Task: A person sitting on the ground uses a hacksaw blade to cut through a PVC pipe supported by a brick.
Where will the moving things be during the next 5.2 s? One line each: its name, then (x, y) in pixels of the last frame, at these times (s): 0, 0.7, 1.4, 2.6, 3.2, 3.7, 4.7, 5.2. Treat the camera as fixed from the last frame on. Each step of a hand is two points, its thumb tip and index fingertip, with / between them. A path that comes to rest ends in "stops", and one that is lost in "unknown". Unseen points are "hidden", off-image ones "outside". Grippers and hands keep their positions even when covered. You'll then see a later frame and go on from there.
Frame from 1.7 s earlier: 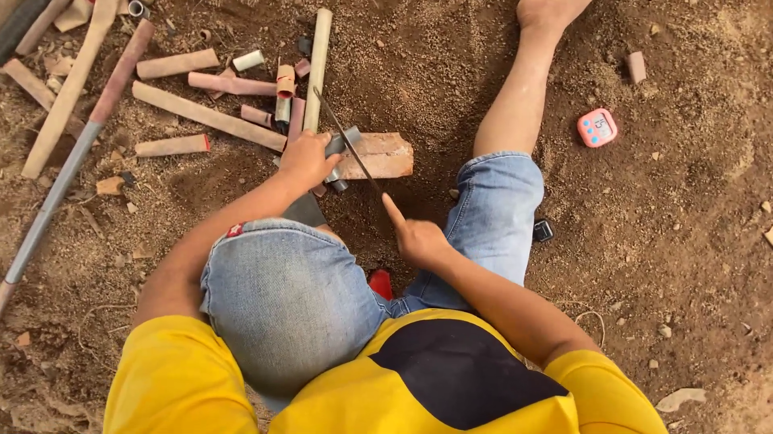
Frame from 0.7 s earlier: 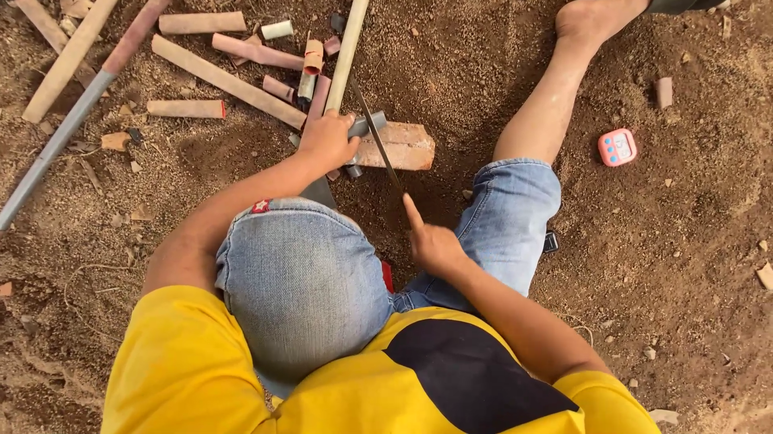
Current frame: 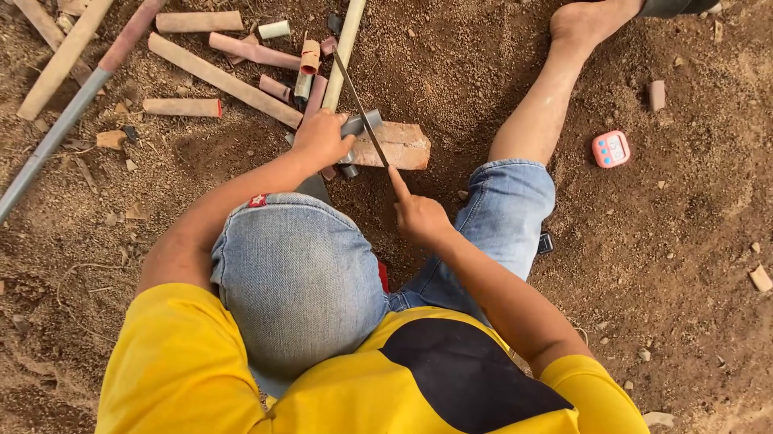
hacksaw blade with black handle: (367, 125) (375, 152) (371, 157) (409, 155) (376, 140) (372, 156) (481, 107) (434, 131)
grey PVC pipe with elbow fittings: (354, 125) (349, 125) (347, 123) (344, 120) (343, 118) (341, 124) (391, 14) (395, 19)
left hand: (351, 137)/(345, 118) (350, 135)/(341, 113) (347, 134)/(342, 111) (347, 131)/(338, 112) (347, 128)/(343, 105) (342, 135)/(334, 115) (388, 37)/(375, 15) (393, 55)/(388, 46)
right hand: (401, 206)/(394, 166) (385, 215)/(390, 200) (367, 200)/(367, 199) (416, 213)/(411, 205) (411, 214)/(405, 176) (399, 233)/(398, 189) (486, 226)/(477, 190) (460, 229)/(431, 218)

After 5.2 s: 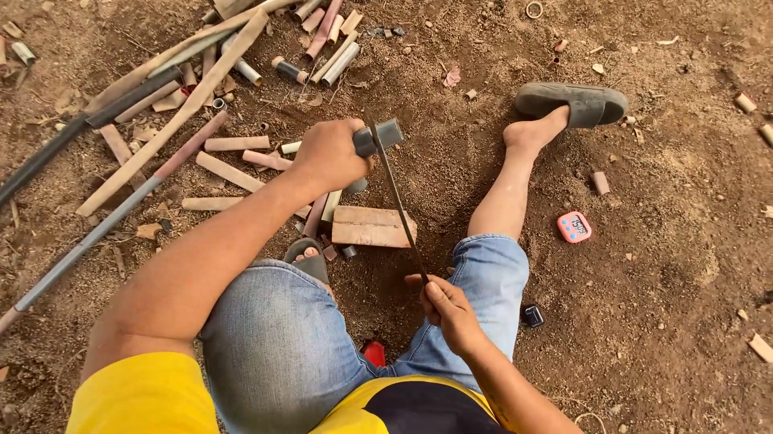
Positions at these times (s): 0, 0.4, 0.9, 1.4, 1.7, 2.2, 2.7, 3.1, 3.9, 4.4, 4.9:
hacksaw blade with black handle: (397, 203) (390, 213) (395, 191) (397, 189) (412, 179) (390, 187) (391, 185) (389, 179) (387, 210) (383, 194) (383, 208)
grey PVC pipe with elbow fittings: (366, 142) (352, 132) (371, 153) (379, 165) (372, 162) (374, 164) (374, 166) (373, 172) (361, 164) (365, 183) (360, 163)
left hand: (367, 162)/(363, 157) (342, 142)/(339, 140) (358, 166)/(357, 155) (364, 181)/(365, 171) (363, 181)/(364, 166) (371, 185)/(367, 172) (366, 185)/(362, 178) (359, 190)/(359, 182) (355, 188)/(350, 177) (365, 200)/(357, 184) (363, 182)/(356, 168)
right hand: (432, 284)/(409, 279) (423, 293)/(410, 311) (423, 265)/(399, 284) (421, 256)/(401, 279) (433, 266)/(410, 277) (422, 267)/(400, 282) (419, 258)/(398, 272) (419, 252)/(399, 272) (415, 275)/(394, 288) (416, 266)/(395, 278) (410, 278)/(393, 289)

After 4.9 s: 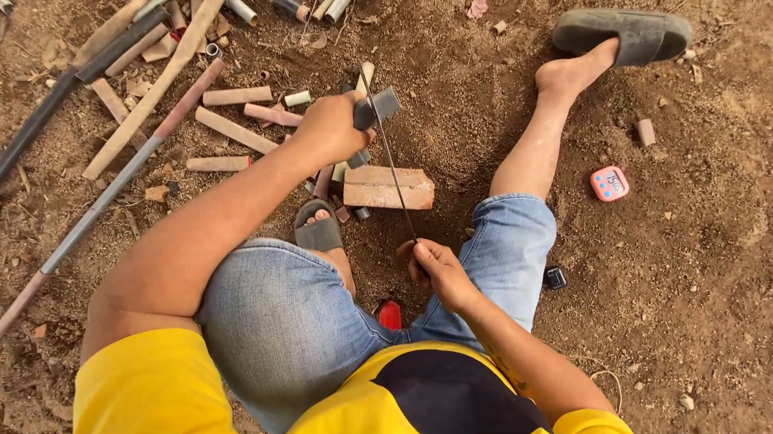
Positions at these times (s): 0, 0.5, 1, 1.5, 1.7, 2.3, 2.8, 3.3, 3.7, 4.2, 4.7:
hacksaw blade with black handle: (391, 166) (390, 142) (384, 156) (380, 149) (381, 129) (388, 145) (390, 151) (395, 153) (392, 156) (389, 151) (389, 138)
grey PVC pipe with elbow fittings: (366, 115) (371, 123) (355, 111) (347, 102) (365, 125) (364, 113) (365, 117) (367, 118) (366, 117) (363, 112) (369, 121)
left hand: (368, 136)/(361, 120) (363, 143)/(359, 130) (350, 131)/(349, 115) (348, 125)/(341, 107) (358, 143)/(358, 133) (359, 136)/(354, 124) stops
right hand: (420, 243)/(401, 253) (423, 218)/(400, 232) (416, 232)/(393, 244) (416, 223)/(394, 235) (410, 205)/(389, 217) (421, 223)/(400, 234) (421, 228)/(401, 239) (426, 228)/(404, 241) (424, 235)/(404, 245) (419, 217)/(405, 253) (423, 215)/(401, 231)

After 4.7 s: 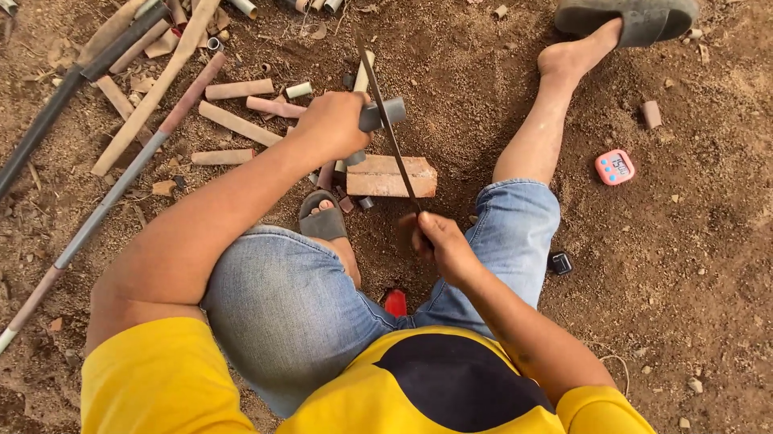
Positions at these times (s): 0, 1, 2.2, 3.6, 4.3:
hacksaw blade with black handle: (390, 135) (389, 122) (378, 157) (380, 136) (383, 132)
grey PVC pipe with elbow fittings: (371, 118) (375, 121) (345, 103) (361, 120) (367, 130)
left hand: (364, 136)/(359, 123) (366, 137)/(361, 125) (334, 125)/(335, 109) (344, 139)/(345, 131) (351, 147)/(353, 141)
right hand: (425, 210)/(404, 226) (421, 201)/(396, 211) (414, 227)/(393, 236) (417, 214)/(395, 225) (413, 205)/(390, 217)

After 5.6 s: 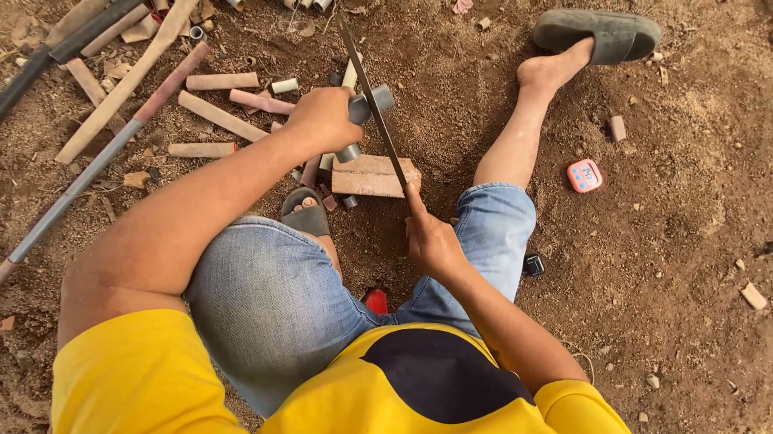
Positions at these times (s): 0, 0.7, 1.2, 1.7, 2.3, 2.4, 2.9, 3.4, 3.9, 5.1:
hacksaw blade with black handle: (378, 121) (378, 121) (376, 121) (368, 132) (372, 174) (370, 172) (376, 180) (374, 178) (448, 178) (433, 110)
grey PVC pipe with elbow fittings: (359, 110) (358, 108) (355, 105) (345, 116) (347, 157) (347, 156) (352, 160) (351, 161) (422, 144) (409, 90)
left hand: (356, 131)/(349, 113) (355, 131)/(351, 115) (351, 129)/(348, 113) (342, 137)/(335, 107) (350, 170)/(337, 147) (351, 167)/(337, 150) (351, 169)/(345, 158) (350, 171)/(342, 159) (425, 143)/(421, 138) (391, 115)/(397, 98)
right hand: (413, 224)/(413, 181) (408, 229)/(408, 185) (407, 236)/(408, 191) (401, 221)/(399, 178) (412, 243)/(403, 208) (410, 242)/(400, 205) (416, 245)/(406, 212) (410, 248)/(400, 213) (461, 252)/(467, 212) (450, 231)/(458, 181)

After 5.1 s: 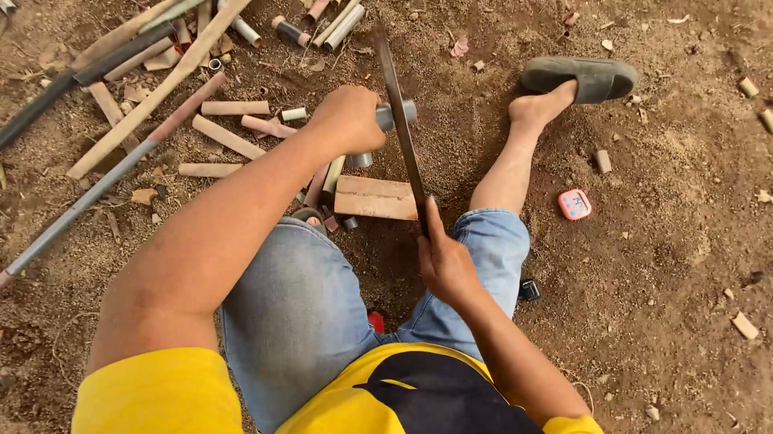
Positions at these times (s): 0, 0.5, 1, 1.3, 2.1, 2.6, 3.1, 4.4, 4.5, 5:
hacksaw blade with black handle: (403, 135) (379, 122) (384, 122) (372, 127) (368, 133) (375, 144) (367, 133) (374, 129) stops
grey PVC pipe with elbow fittings: (383, 118) (353, 103) (365, 119) (346, 102) (333, 99) (340, 114) (337, 98) (348, 101) (353, 108) (356, 117)
left hand: (367, 140)/(372, 125) (358, 129)/(348, 121) (366, 141)/(357, 123) (346, 129)/(339, 118) (338, 128)/(323, 96) (332, 136)/(329, 116) (332, 125)/(327, 111) (335, 128)/(331, 118) (337, 132)/(332, 119) (344, 139)/(341, 124)
right hand: (423, 245)/(428, 199) (417, 241)/(422, 188) (405, 237)/(416, 185) (406, 247)/(416, 198) (396, 247)/(406, 199) (404, 241)/(411, 191) (397, 242)/(408, 188) (397, 247)/(415, 192) (395, 250)/(414, 197) (385, 247)/(410, 192)

